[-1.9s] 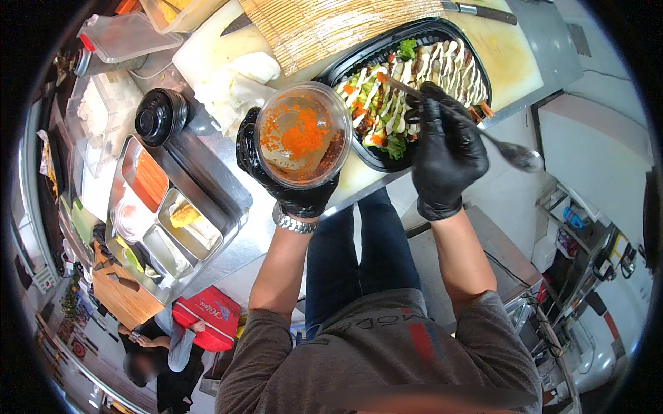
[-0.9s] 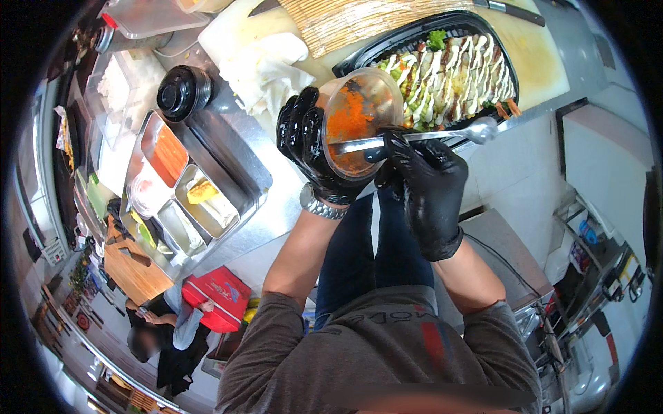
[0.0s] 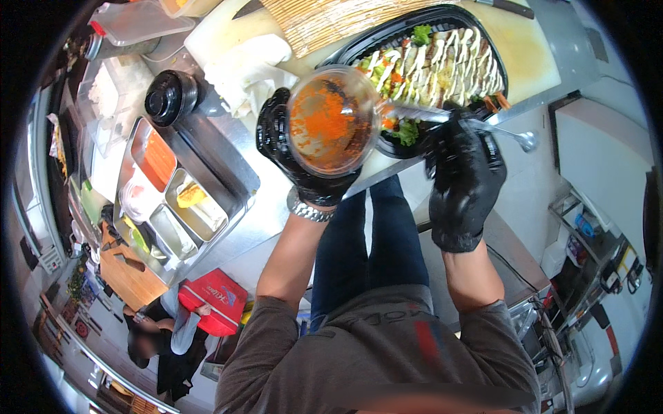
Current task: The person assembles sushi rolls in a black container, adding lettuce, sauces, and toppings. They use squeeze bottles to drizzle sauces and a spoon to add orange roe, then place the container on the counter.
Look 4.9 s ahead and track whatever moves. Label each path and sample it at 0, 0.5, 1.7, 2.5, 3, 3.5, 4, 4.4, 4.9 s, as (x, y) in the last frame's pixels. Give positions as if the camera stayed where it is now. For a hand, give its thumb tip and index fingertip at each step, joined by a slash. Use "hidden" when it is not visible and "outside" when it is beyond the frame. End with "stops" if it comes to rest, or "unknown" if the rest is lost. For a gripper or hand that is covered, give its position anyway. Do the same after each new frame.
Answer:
clear round tub of orange roe: (333, 121) (352, 129) (327, 127) (352, 136) (343, 140) (331, 142) (326, 155) (241, 197) (233, 200)
long metal spoon: (458, 121) (406, 151) (473, 161) (410, 165) (431, 145) (463, 192) (410, 291) (338, 228) hidden
left hand: (368, 133)/(297, 101) (376, 147)/(318, 108) (362, 135)/(292, 105) (375, 157)/(312, 116) (373, 151)/(306, 114) (368, 149)/(294, 119) (382, 170)/(293, 126) (302, 192)/(218, 167) (272, 178)/(223, 184)
right hand: (450, 127)/(443, 112) (382, 164)/(378, 143) (455, 134)/(459, 122) (385, 169)/(386, 152) (439, 155)/(423, 142) (438, 152)/(447, 144) (408, 231)/(401, 213) (389, 154)/(370, 149) unknown

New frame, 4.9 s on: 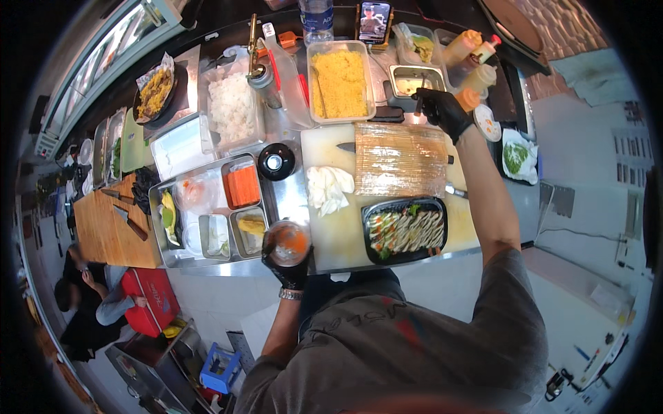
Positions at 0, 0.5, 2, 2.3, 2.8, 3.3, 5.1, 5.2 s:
clear round tub of orange roe: (287, 243) (293, 222) stops
long metal spoon: (423, 85) hidden (408, 69) stops
black tray of sushi rolls: (405, 230) (405, 230) (410, 219) (476, 126) outside outside stops
black disposable gloves: hidden hidden hidden hidden hidden hidden (367, 269) (351, 280)
left hand: (308, 242)/(279, 229) (309, 236)/(279, 227) (366, 226)/(366, 220) (418, 110)/(411, 117) outside outside (340, 299)/(341, 283) (311, 295)/(313, 280)
right hand: (423, 90)/(415, 96) (422, 83)/(413, 88) (457, 217)/(453, 219) (524, 142)/(517, 143) outside outside (401, 253)/(402, 249) (392, 271)/(393, 264)

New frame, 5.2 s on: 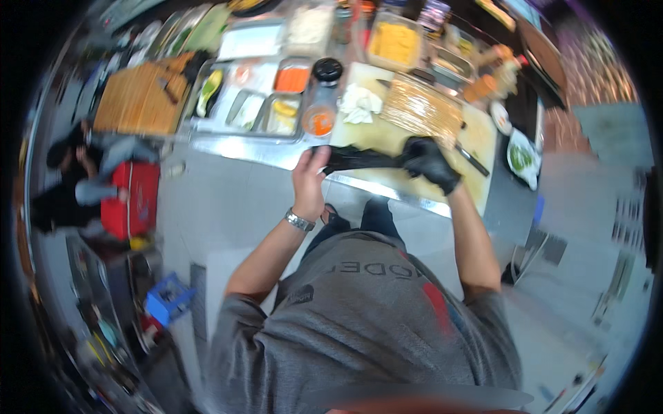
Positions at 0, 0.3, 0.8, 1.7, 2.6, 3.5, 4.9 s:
clear lid with red clips: (359, 37) (359, 37) (359, 37) (359, 37) (359, 37) (389, 42) (400, 45)
black disposable gloves: (363, 158) (333, 167) (388, 155) (432, 145) (454, 131) (485, 140) (488, 123)
left hand: (325, 150)/(329, 148) (331, 141)/(330, 136) (382, 166)/(383, 156) (418, 159)/(419, 144) (448, 130)/(454, 115) (389, 77)/(398, 66) (371, 47)/(368, 42)
right hand: (400, 168)/(402, 164) (361, 192)/(358, 191) (374, 136)/(371, 138) (434, 128)/(427, 117) (447, 131)/(445, 122) (492, 146)/(494, 141) (426, 60)/(429, 54)

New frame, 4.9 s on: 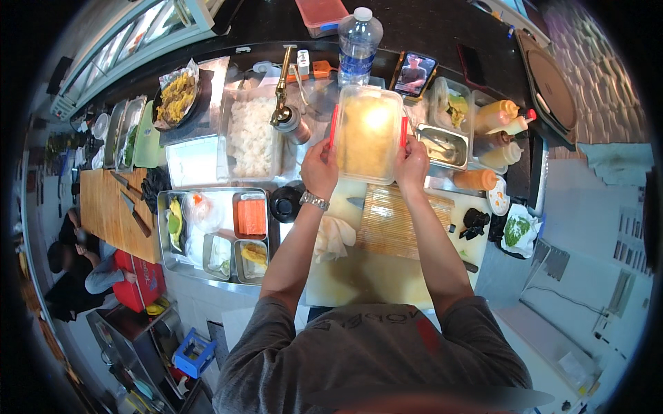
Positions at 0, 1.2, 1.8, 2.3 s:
clear lid with red clips: (369, 135) (314, 85) (255, 15) (262, 10)
clear box of yellow flakes: (368, 139) (312, 98) (254, 21) (262, 16)
left hand: (332, 149)/(327, 140) (239, 145)/(264, 123) (231, 27)/(237, 31) (190, 51)/(184, 50)
right hand: (404, 150)/(407, 139) (437, 206)/(438, 171) (439, 112)/(443, 104) (410, 181)/(407, 175)

